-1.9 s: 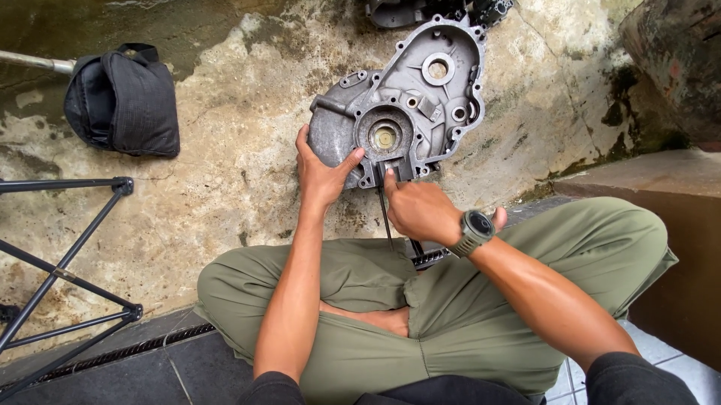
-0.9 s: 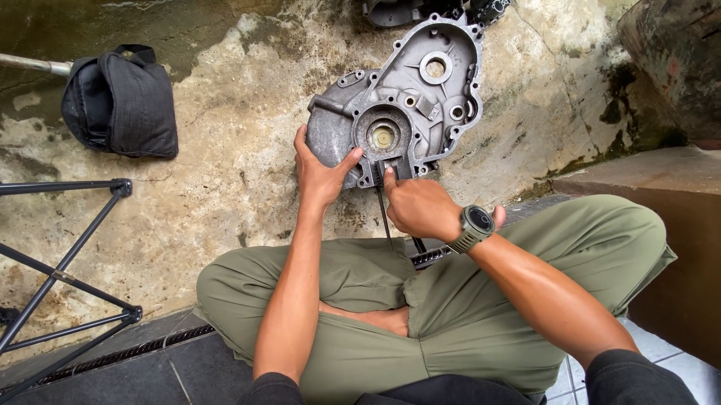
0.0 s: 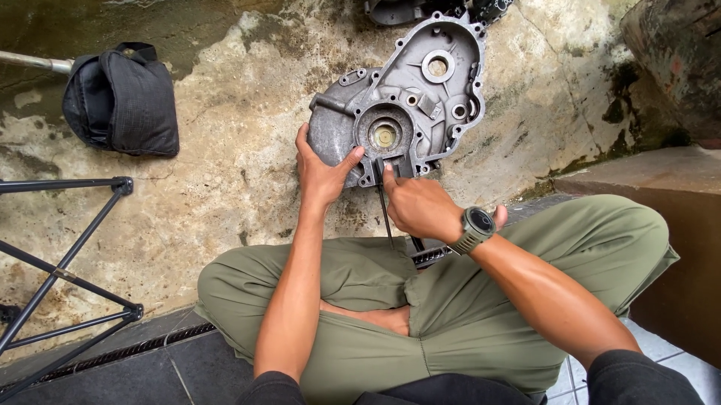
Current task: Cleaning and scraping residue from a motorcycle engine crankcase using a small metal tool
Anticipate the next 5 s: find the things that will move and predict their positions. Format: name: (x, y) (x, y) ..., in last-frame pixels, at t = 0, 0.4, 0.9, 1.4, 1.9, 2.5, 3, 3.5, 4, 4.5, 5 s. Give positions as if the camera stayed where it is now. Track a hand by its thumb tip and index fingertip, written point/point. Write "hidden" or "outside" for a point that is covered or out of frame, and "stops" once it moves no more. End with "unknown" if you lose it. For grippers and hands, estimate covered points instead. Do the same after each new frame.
left hand: (365, 146)/(309, 123) (364, 146)/(308, 122) (365, 147)/(308, 123) (363, 146)/(307, 123) (365, 147)/(308, 123) (362, 145)/(307, 123) (364, 146)/(308, 123) (364, 146)/(307, 124) (364, 146)/(307, 124) (366, 146)/(309, 122) (334, 131)/(308, 123)
right hand: (397, 204)/(392, 171) (399, 200)/(392, 174) (400, 209)/(394, 186) (397, 200)/(392, 176) (400, 210)/(394, 187) (397, 200)/(390, 171) (400, 209)/(394, 187) (396, 196)/(390, 172) (398, 200)/(390, 178) (402, 210)/(396, 189) (406, 190)/(393, 170)

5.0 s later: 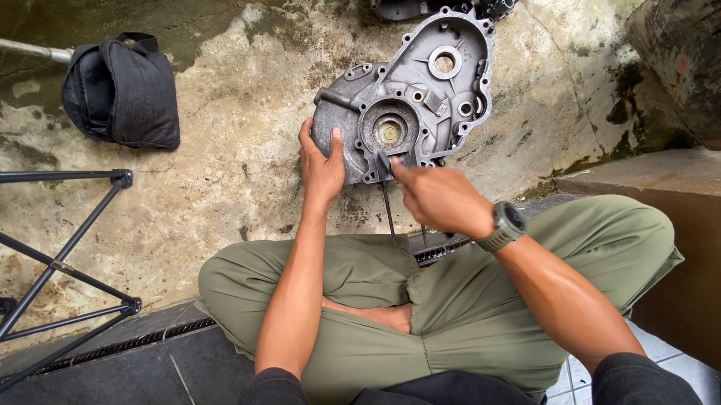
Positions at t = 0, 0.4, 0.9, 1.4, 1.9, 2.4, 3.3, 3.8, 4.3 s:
small black wire brush: (388, 164) (369, 144) (379, 125) (378, 124) (376, 134) (417, 78) (384, 123) (397, 112) (390, 119)
left hand: (339, 128)/(312, 120) (330, 130)/(315, 126) (327, 130)/(319, 128) (330, 132)/(319, 130) (339, 136)/(319, 131) (343, 144)/(314, 121) (340, 136)/(315, 129) stops
right hand: (410, 188)/(397, 169) (400, 143)/(378, 136) (401, 132)/(396, 124) (400, 130)/(391, 122) (398, 141)/(388, 135) (441, 80)/(439, 77) (409, 122)/(404, 122) (425, 116)/(421, 114) (417, 122)/(414, 119)

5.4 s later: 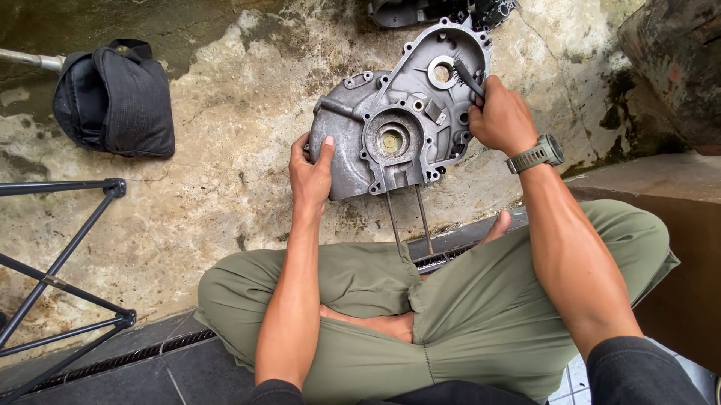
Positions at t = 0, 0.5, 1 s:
gray metal engine crankcase: (404, 109) (401, 91) (407, 94)
small black wire brush: (470, 81) (490, 69) (529, 137)
left hand: (335, 138)/(316, 133) (312, 139)/(299, 122) (266, 146)/(286, 114)
right hand: (471, 109)/(481, 103) (482, 86)/(496, 82) (502, 98)/(531, 119)

